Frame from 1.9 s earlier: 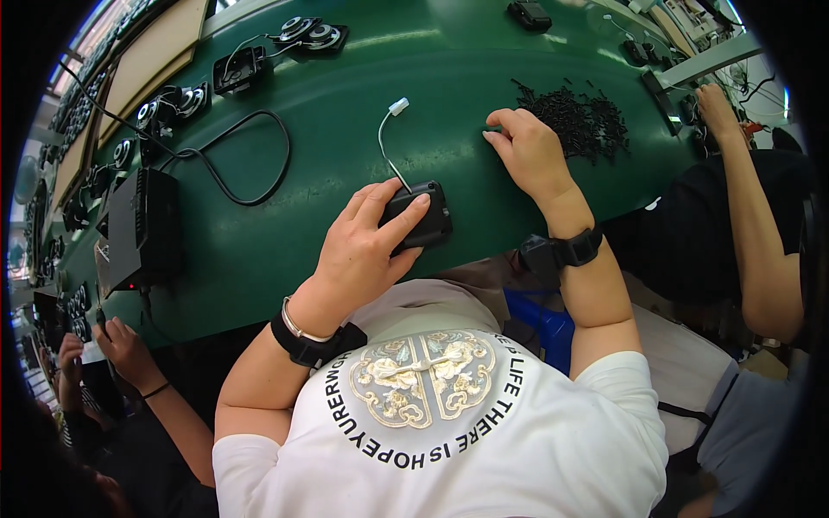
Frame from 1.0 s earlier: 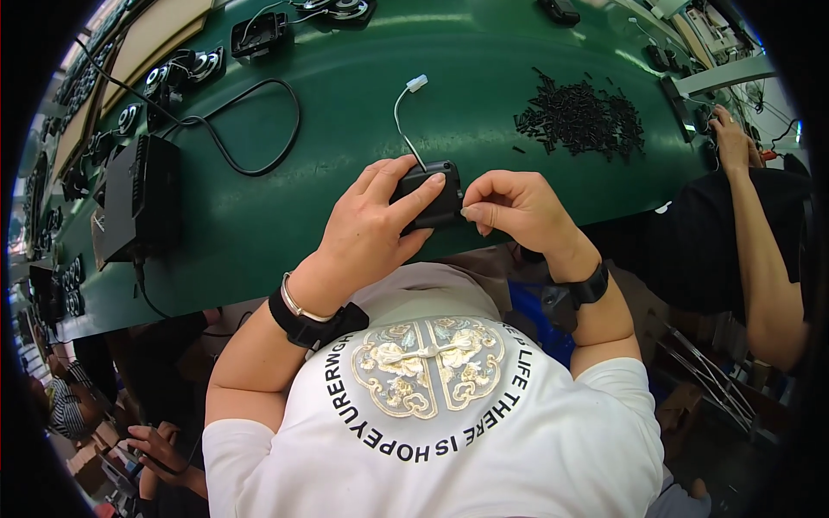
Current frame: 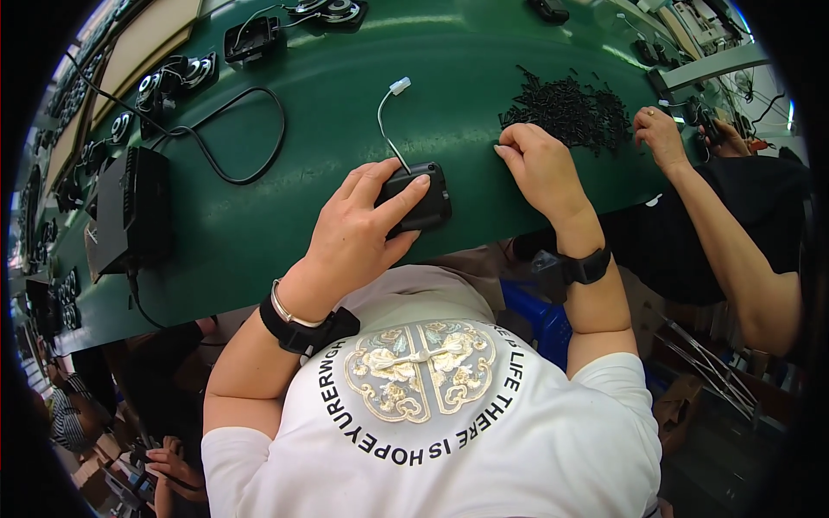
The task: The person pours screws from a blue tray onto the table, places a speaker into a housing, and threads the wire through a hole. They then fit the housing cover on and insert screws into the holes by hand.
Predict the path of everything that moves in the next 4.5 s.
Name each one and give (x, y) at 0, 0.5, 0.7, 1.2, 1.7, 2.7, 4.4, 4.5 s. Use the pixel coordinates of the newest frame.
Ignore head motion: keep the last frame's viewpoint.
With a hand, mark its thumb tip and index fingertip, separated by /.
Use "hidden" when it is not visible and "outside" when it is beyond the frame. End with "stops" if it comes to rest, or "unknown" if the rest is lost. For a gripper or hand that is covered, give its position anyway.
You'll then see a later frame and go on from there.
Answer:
black speaker housing with white wire: (414, 198) (415, 195) (413, 194) (414, 200) (410, 200) (417, 198) (485, 0) (484, 0)
small black screw: (499, 146) (406, 228) (406, 227) hidden hidden hidden hidden hidden
small black screw: hidden hidden hidden hidden (528, 138) (395, 174) hidden hidden
left hand: (404, 232)/(428, 181) (407, 229)/(426, 183) (409, 231)/(425, 190) (403, 233)/(426, 184) (400, 231)/(423, 184) (412, 233)/(426, 193) (482, 19)/outside (485, 19)/outside
right hand: (502, 144)/(508, 138) (418, 226)/(420, 218) (416, 225)/(417, 220) (531, 145)/(537, 139) (531, 138)/(533, 135) (403, 173)/(402, 164) (557, 165)/(557, 166) (557, 166)/(557, 166)

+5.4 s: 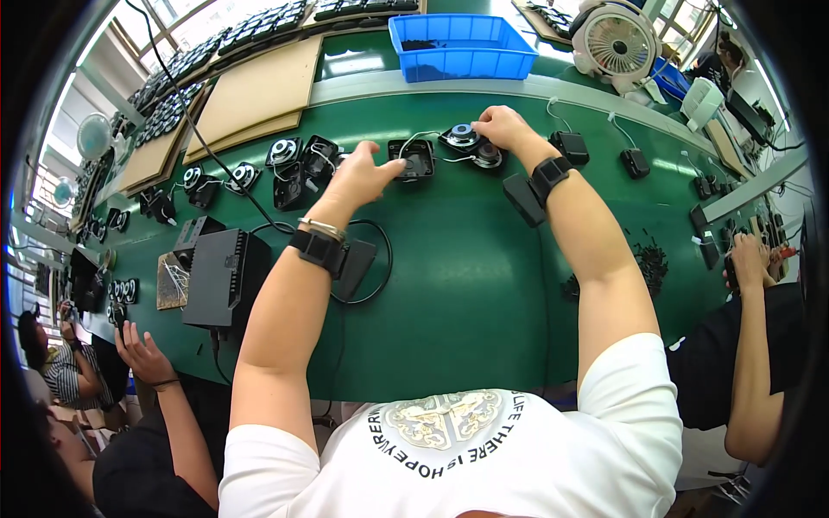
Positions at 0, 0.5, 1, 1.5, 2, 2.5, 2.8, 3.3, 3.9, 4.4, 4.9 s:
black speaker housing with white wire: (412, 159) (410, 167) (422, 300) (464, 328) (487, 333) (492, 322) (489, 326) (471, 334) (475, 321) (474, 325) (467, 327)
black and silver speaker: (461, 136) (478, 139) (471, 309) (473, 355) (467, 350) (465, 336) (464, 328) (451, 330) hidden hidden hidden
left hand: (395, 162)/(373, 145) (394, 168)/(395, 150) (388, 295)/(416, 250) (438, 315)/(442, 305) (474, 299)/(473, 295) (475, 278)/(478, 272) (476, 275)/(477, 268) (479, 277)/(480, 273) (469, 309)/(462, 290) (449, 333)/(468, 270) (449, 338)/(473, 277)
right hand: (478, 127)/(485, 126) (491, 133)/(487, 130) (488, 305)/(490, 281) (448, 340)/(463, 311) (515, 286)/(491, 273) (478, 326)/(512, 274) (480, 328)/(504, 278) (466, 328)/(485, 280) (479, 334)/(481, 281) (480, 340)/(479, 289) (473, 344)/(483, 294)

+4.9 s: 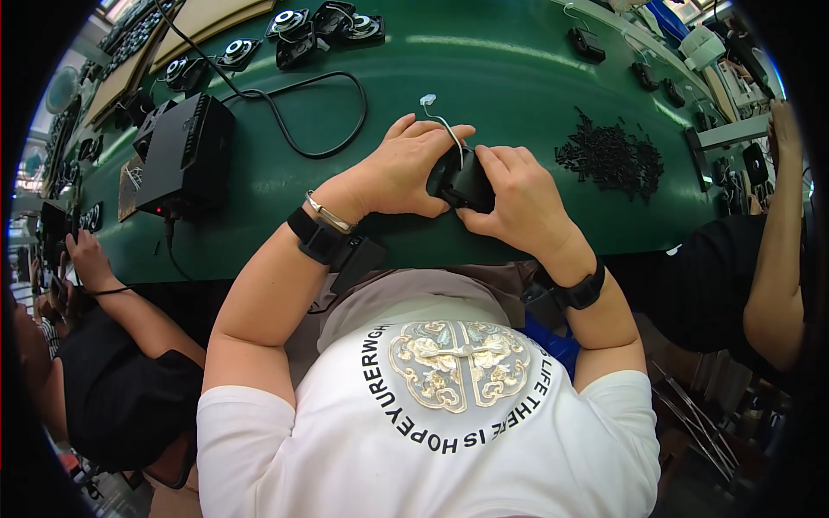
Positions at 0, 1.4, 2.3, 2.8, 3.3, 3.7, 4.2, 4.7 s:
black speaker housing with white wire: (465, 179) (451, 198) (453, 196) stops
small black screw: hidden hidden (493, 172) (470, 170) hidden hidden hidden hidden
small black screw: hidden hidden (560, 138) (563, 127) (565, 119) (540, 144) (491, 209) hidden
left hand: (442, 202)/(469, 131) (435, 227)/(464, 192) (435, 228)/(465, 193) unknown
right hand: (470, 209)/(480, 150) (531, 171)/(537, 138) (496, 167)/(498, 166) (477, 169)/(481, 163) (568, 118)/(570, 118) (540, 143)/(536, 142) (494, 212)/(496, 208) (568, 166)/(573, 157)

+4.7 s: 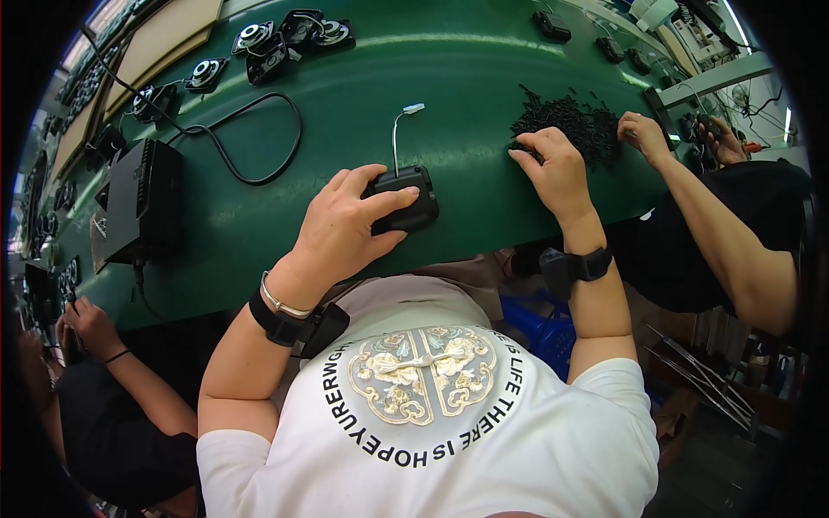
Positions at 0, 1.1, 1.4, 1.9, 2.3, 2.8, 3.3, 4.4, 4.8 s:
black speaker housing with white wire: (402, 199) (418, 195) (395, 199) (403, 199) (400, 199) (401, 197) hidden (487, 23) (492, 26)
small black screw: (512, 148) (443, 157) (417, 162) (379, 176) hidden hidden hidden hidden hidden
small black screw: hidden hidden hidden hidden hidden (481, 116) (398, 225) hidden hidden
right hand: (519, 148)/(523, 138) (518, 140)/(517, 135) (428, 164)/(427, 160) (389, 178)/(386, 172) (442, 125)/(439, 109) (483, 121)/(482, 115) (408, 225)/(403, 220) (554, 195)/(560, 197) (556, 195)/(562, 197)

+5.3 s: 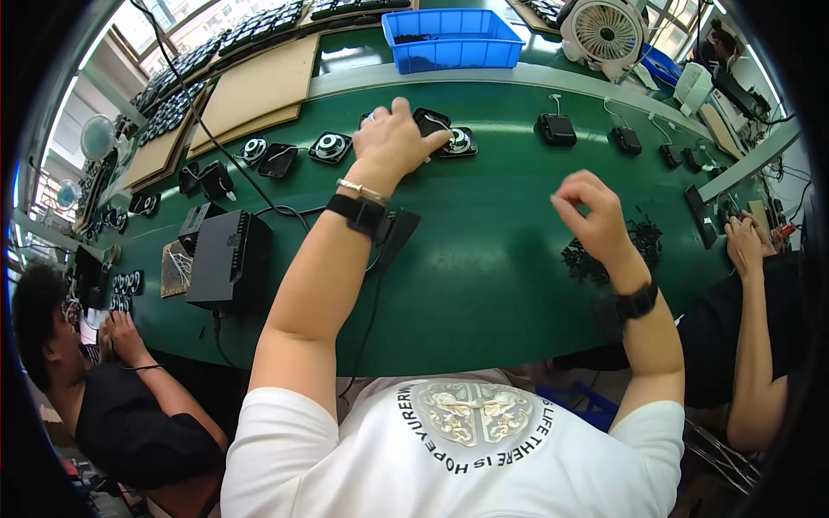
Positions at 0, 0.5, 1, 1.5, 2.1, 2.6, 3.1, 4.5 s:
black speaker housing with white wire: (374, 154) (365, 147) (354, 146) (355, 153) (410, 282) (458, 287) (471, 272) (469, 301)
black and silver speaker: (365, 129) (365, 129) (373, 121) (373, 122) (457, 288) (459, 310) (459, 310) hidden
left hand: (443, 136)/(404, 112) (374, 164)/(369, 139) (361, 164)/(359, 148) (358, 170)/(358, 153) (430, 253)/(451, 220) (465, 197)/(477, 193) (460, 247)/(470, 235) (466, 277)/(469, 269)
right hand: (558, 201)/(563, 199) (399, 106)/(393, 96) (404, 137)/(377, 121) (386, 143)/(386, 110) (450, 306)/(474, 250) (475, 273)/(472, 240) (508, 256)/(498, 236) (459, 310)/(485, 266)

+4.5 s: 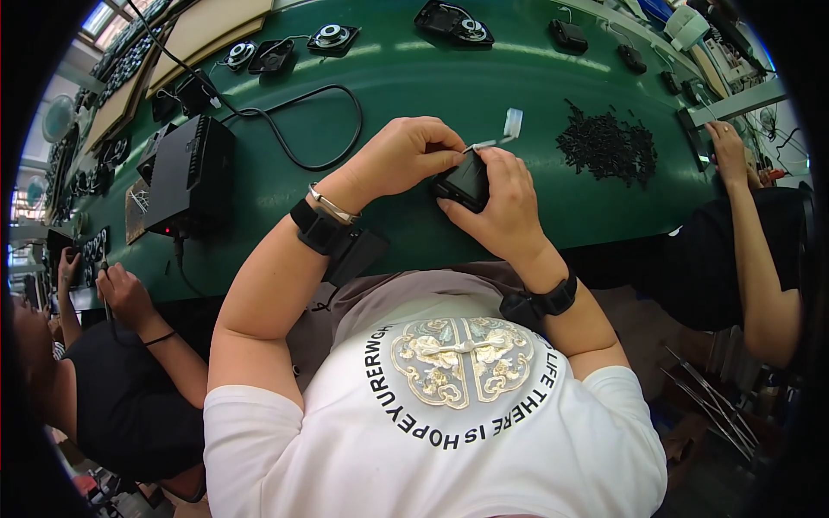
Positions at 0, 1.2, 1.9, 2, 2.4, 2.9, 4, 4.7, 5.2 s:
black speaker housing with white wire: (464, 180) (466, 182) (464, 186) (462, 185) (447, 201) (438, 204) (439, 204) (437, 206) hidden
bunch of small black screws: (607, 145) (607, 145) (607, 145) (607, 145) (607, 145) (607, 145) (548, 137) (491, 163) (489, 172)
left hand: (458, 160)/(460, 152) (446, 144)/(442, 135) (438, 160)/(434, 142) (435, 180)/(435, 159) (447, 225)/(468, 193) (424, 234)/(453, 197) stops
right hand: (451, 200)/(478, 148) (452, 206)/(484, 155) (456, 207)/(484, 155) (454, 207)/(483, 156) (478, 238)/(481, 167) (482, 206)/(482, 155) (486, 181)/(501, 129) (482, 210)/(487, 155) (621, 190)/(625, 185)

